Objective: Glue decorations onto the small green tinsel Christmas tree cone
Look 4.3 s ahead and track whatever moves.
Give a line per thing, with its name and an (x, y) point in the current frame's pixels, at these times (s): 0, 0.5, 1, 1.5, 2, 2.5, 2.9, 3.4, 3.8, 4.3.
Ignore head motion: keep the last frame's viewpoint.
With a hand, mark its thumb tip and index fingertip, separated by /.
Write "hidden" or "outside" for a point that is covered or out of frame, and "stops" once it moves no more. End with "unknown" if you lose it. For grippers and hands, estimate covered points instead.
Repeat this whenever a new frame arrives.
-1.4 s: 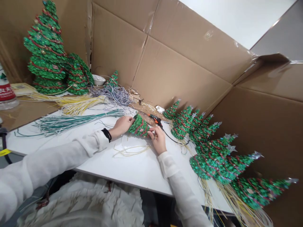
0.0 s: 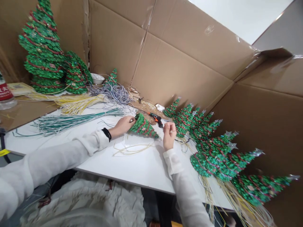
small green tinsel Christmas tree: (143, 127) (143, 127) (143, 127) (145, 127) (144, 126) (144, 125) (145, 125) (149, 123) stops
thin wooden-handled pick tool: hidden (165, 130) (161, 139) (159, 139) (156, 139) (157, 138) (158, 138) (154, 130) (153, 124) (153, 126)
left hand: (135, 121)/(135, 123) (134, 119)/(134, 122) (136, 117)/(135, 122) (143, 122)/(139, 127) (142, 121)/(138, 127) (142, 119)/(135, 125) (141, 118)/(135, 125) (151, 127)/(151, 115) (147, 127)/(150, 119) (148, 126)/(152, 119)
right hand: (168, 123)/(164, 127) (162, 130)/(163, 131) (159, 140)/(158, 141) (159, 140)/(157, 139) (156, 140)/(153, 138) (156, 137)/(154, 139) (157, 136)/(153, 140) (157, 131)/(152, 131) (157, 130)/(153, 126) (155, 130)/(152, 126)

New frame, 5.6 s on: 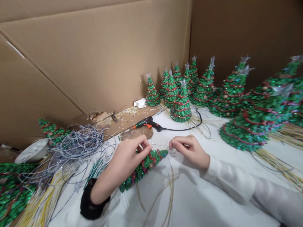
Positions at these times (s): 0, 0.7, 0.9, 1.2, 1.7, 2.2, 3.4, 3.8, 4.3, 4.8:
small green tinsel Christmas tree: (143, 167) (141, 174) (140, 174) (141, 173) (142, 173) (143, 173) (144, 170) stops
black and orange hot glue gun: (147, 122) (147, 122) (147, 122) (149, 122) (149, 117) (150, 118) (175, 132) (175, 134) stops
thin wooden-handled pick tool: hidden hidden hidden hidden hidden (155, 116) (186, 127) (185, 128) stops
left hand: (149, 147)/(149, 152) (149, 152)/(148, 157) (149, 153)/(149, 159) (149, 154)/(148, 160) (149, 157)/(150, 161) (148, 157)/(150, 161) (150, 156)/(153, 156) (151, 157)/(152, 157) (151, 156)/(153, 161) (152, 156)/(153, 162)
right hand: (169, 141)/(171, 151) (153, 125)/(151, 124) (149, 127)/(150, 121) (150, 129)/(153, 124) (152, 125)/(153, 124) (151, 128)/(150, 125) (175, 134)/(176, 133) (175, 136)/(177, 135) (175, 139)/(174, 136) (174, 139)/(175, 136)

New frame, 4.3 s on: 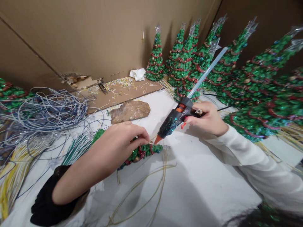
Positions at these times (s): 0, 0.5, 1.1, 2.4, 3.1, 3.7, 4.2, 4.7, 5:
right hand: (182, 122)/(179, 118) (182, 123)/(179, 119) (183, 125)/(177, 118) (183, 129)/(179, 123) stops

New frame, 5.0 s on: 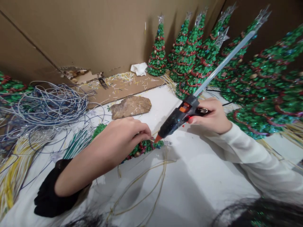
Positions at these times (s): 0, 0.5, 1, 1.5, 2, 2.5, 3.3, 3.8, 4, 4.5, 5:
black and orange hot glue gun: (179, 116) (184, 106) (178, 112) stops
thin wooden-handled pick tool: (203, 110) (210, 103) (202, 107) stops
right hand: (185, 124)/(182, 118) (194, 110)/(187, 109) (186, 116)/(183, 113) (187, 116)/(184, 114) (187, 116)/(183, 113) (188, 117)/(185, 114) (186, 117)/(186, 114) (186, 115)/(187, 115) (188, 115)/(186, 114) (189, 115)/(188, 117) (188, 114)/(185, 114)

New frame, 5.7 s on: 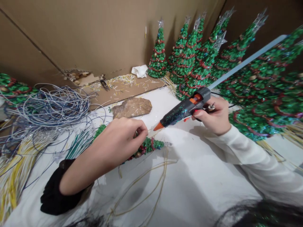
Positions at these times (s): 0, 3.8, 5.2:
small green tinsel Christmas tree: (141, 149) (127, 160) (121, 163)
black and orange hot glue gun: (186, 108) (158, 121) (158, 121)
thin wooden-handled pick tool: (210, 107) (152, 130) (148, 135)
left hand: (147, 132)/(146, 141) (126, 161)/(128, 151) (116, 162)/(117, 148)
right hand: (194, 114)/(187, 111) (153, 164)/(146, 137) (144, 160)/(141, 143)

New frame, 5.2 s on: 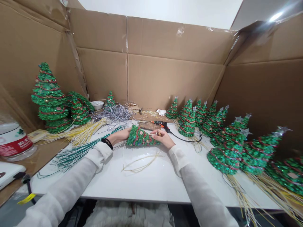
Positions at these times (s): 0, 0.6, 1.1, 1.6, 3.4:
left hand: (138, 135)/(141, 131) (141, 139)/(144, 135) (142, 139)/(145, 135) (142, 143)/(144, 139) unknown
right hand: (151, 137)/(151, 135) (151, 133)/(155, 135) (152, 130)/(154, 133) (151, 131)/(154, 134) (151, 135)/(154, 135)

